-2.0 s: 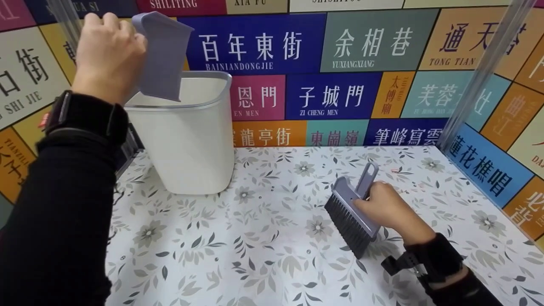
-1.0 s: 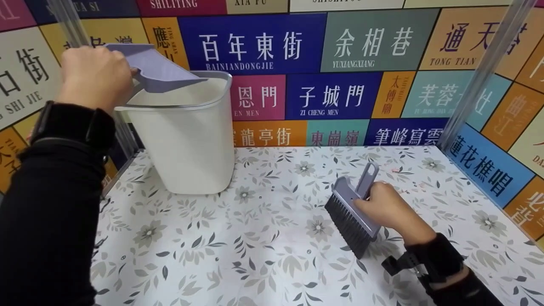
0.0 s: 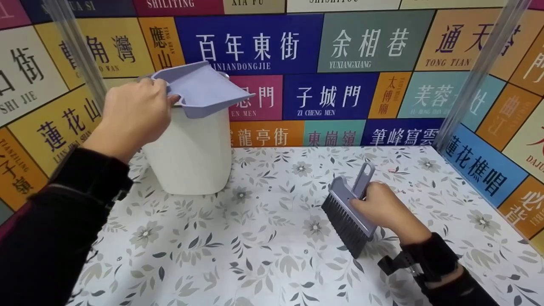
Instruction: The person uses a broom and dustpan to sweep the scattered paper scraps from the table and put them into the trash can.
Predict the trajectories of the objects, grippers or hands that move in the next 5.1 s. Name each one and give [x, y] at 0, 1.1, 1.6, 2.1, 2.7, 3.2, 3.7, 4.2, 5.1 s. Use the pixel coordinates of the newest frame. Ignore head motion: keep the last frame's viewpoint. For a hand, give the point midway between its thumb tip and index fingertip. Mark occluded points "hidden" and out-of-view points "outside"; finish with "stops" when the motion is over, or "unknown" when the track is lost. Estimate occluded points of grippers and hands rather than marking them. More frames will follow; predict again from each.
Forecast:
lavender plastic dustpan: [201, 88] [250, 133] [266, 166] [281, 203] [289, 222] [292, 225] stops
lavender hand broom with black bristles: [350, 211] [350, 210] [350, 210] [350, 211] [351, 211] [351, 210] [349, 212] [367, 194] [435, 169]
left hand: [173, 95] [222, 136] [243, 164] [260, 197] [268, 213] [270, 221] [269, 226] stops
right hand: [360, 197] [360, 198] [360, 197] [360, 197] [359, 196] [359, 197] [356, 198] [376, 183] [449, 176]

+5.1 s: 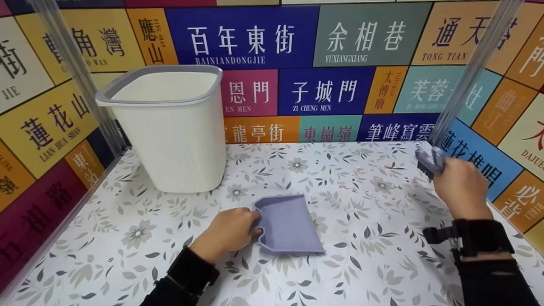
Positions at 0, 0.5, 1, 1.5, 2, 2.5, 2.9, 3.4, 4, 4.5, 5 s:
lavender hand broom with black bristles: [432, 164] [430, 169] [421, 178] [416, 178] [411, 182] [411, 181] [414, 176] [407, 179] [397, 183] [392, 187] [387, 187]
pink paper scraps: [374, 178] [374, 178] [374, 178] [374, 178] [374, 178] [371, 183] [371, 186] [371, 186] [370, 188] [366, 191] [362, 196]
right hand: [446, 172] [442, 178] [437, 183] [429, 180] [423, 183] [422, 177] [424, 175] [419, 181] [405, 183] [396, 183] [396, 181]

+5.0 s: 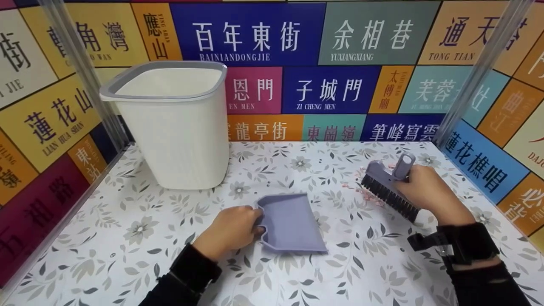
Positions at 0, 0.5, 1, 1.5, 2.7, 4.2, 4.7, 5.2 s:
lavender hand broom with black bristles: [391, 188] [401, 182] [393, 184] [382, 187] [372, 196] [374, 195] [369, 196] [361, 199]
pink paper scraps: [366, 196] [366, 196] [366, 196] [364, 196] [355, 205] [352, 207] stops
right hand: [401, 182] [407, 179] [401, 182] [392, 187] [382, 190] [378, 188] [372, 193] [368, 195]

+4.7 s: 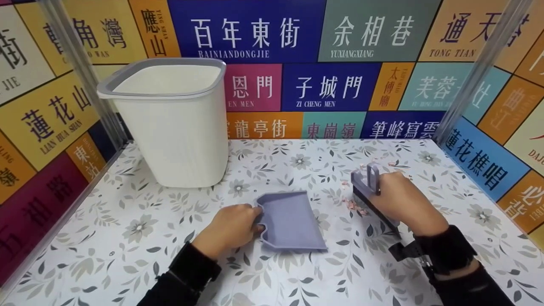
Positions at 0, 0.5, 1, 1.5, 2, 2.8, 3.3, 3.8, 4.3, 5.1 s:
lavender hand broom with black bristles: [369, 194] [361, 197] [358, 203] [368, 193] [372, 190] [354, 196] [348, 203] [351, 205] [359, 203] [343, 208]
pink paper scraps: [352, 205] [351, 207] [343, 211] [341, 213] [341, 213] [340, 213] [338, 214] [330, 220] stops
right hand: [372, 191] [368, 193] [368, 198] [375, 188] [378, 185] [360, 192] [358, 204] [359, 198] [368, 198] [355, 204]

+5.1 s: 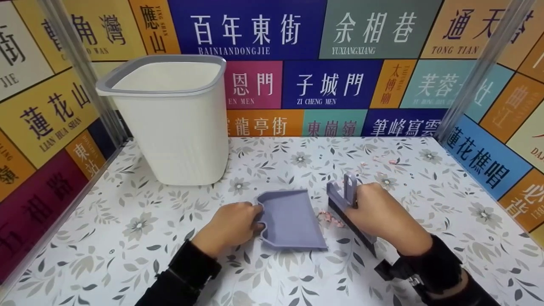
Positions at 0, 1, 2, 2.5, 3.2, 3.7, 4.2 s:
lavender hand broom with black bristles: [343, 207] [352, 203] [329, 211] [329, 213] [335, 210] [326, 219] [308, 222]
pink paper scraps: [330, 218] [322, 222] [320, 222] [311, 229] [311, 229] [311, 230] [301, 236]
right hand: [356, 203] [360, 197] [344, 213] [337, 207] [349, 211] [337, 219] [315, 218]

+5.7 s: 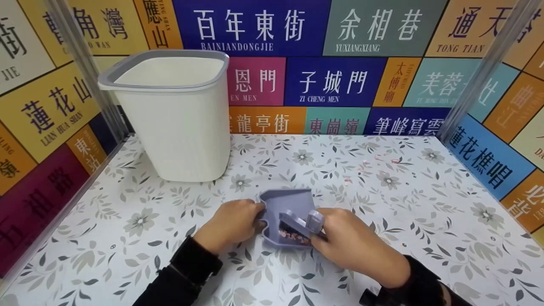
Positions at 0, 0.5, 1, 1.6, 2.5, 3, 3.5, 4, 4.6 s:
lavender plastic dustpan: [291, 218] [290, 218] [291, 220] [292, 219] [292, 219] [289, 211] [286, 196] [277, 157] [265, 115]
lavender hand broom with black bristles: [300, 226] [294, 223] [331, 195] [346, 197] [350, 202] stops
pink paper scraps: [292, 236] [283, 239] [283, 241] [283, 241] [283, 240] [282, 233] [277, 219] [268, 177] hidden
left hand: [268, 216] [266, 217] [268, 217] [268, 217] [268, 216] [266, 209] [261, 193] [247, 154] [231, 113]
right hand: [314, 228] [309, 223] [344, 182] [358, 182] [365, 186] stops

